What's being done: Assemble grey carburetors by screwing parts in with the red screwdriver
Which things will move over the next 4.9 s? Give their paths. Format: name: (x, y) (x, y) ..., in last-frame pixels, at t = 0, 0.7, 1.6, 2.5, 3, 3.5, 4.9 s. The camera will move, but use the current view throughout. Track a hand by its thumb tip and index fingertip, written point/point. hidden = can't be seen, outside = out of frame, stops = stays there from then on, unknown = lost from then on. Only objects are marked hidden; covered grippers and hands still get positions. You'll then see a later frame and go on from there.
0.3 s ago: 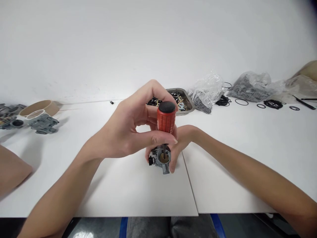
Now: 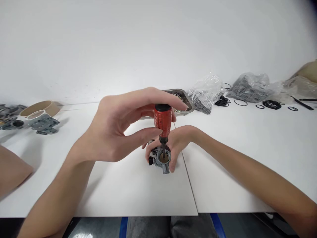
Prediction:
red screwdriver: (163, 129) (165, 131) (164, 132) (167, 134) (166, 131) stops
left hand: (164, 136)/(190, 104) (165, 131)/(194, 103) (164, 130)/(195, 107) (166, 132)/(194, 108) (172, 139)/(201, 107) (165, 130)/(201, 99) (166, 134)/(192, 109)

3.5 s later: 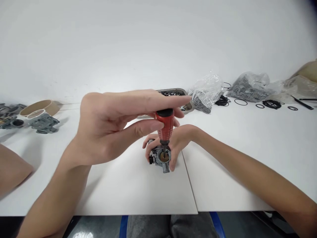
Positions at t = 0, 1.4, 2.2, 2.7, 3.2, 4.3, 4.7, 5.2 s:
left hand: (165, 129)/(202, 97) (167, 133)/(192, 108) (166, 125)/(199, 107) (167, 124)/(199, 102) (172, 131)/(198, 109) (166, 128)/(194, 109) (169, 135)/(191, 102) (180, 144)/(193, 114)

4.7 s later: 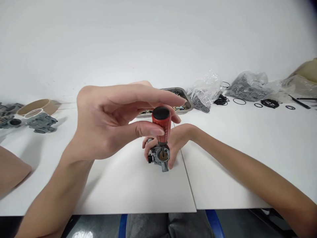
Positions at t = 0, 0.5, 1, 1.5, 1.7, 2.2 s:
red screwdriver: (162, 131) (161, 127) (168, 138) (160, 130) (154, 133) hidden
left hand: (167, 133)/(189, 100) (178, 142)/(191, 112) (190, 169)/(188, 136) (165, 123)/(191, 106) (170, 120)/(183, 130) (192, 107)/(150, 137)

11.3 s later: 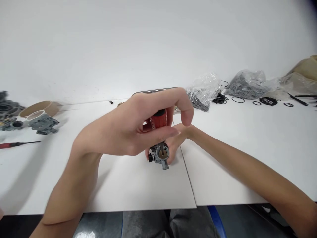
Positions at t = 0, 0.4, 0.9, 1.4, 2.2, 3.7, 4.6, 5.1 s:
red screwdriver: (160, 125) (163, 123) (162, 124) (163, 124) (167, 124) (165, 124) (162, 125) (164, 126)
left hand: (174, 132)/(184, 126) (175, 124)/(178, 117) (177, 135)/(175, 108) (169, 125)/(194, 114) (176, 128)/(189, 105) (173, 122)/(176, 105) (166, 119)/(164, 109) (174, 136)/(163, 105)

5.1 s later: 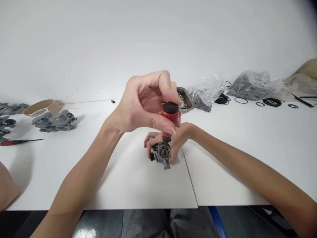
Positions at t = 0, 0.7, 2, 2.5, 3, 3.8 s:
red screwdriver: (168, 126) (162, 118) (138, 132) (135, 129) (135, 123) (141, 123)
grey carburetor: (161, 153) (163, 155) (301, 120) hidden hidden outside
grey carburetor: (64, 120) (64, 120) (64, 120) (64, 120) (64, 120) (73, 119)
left hand: (179, 135)/(167, 104) (158, 96)/(161, 85) (128, 124)/(128, 122) (130, 123)/(129, 120) (126, 120)/(124, 116) (79, 115)/(74, 112)
right hand: (172, 164)/(151, 160) (173, 165)/(151, 159) (277, 118)/(268, 115) unknown

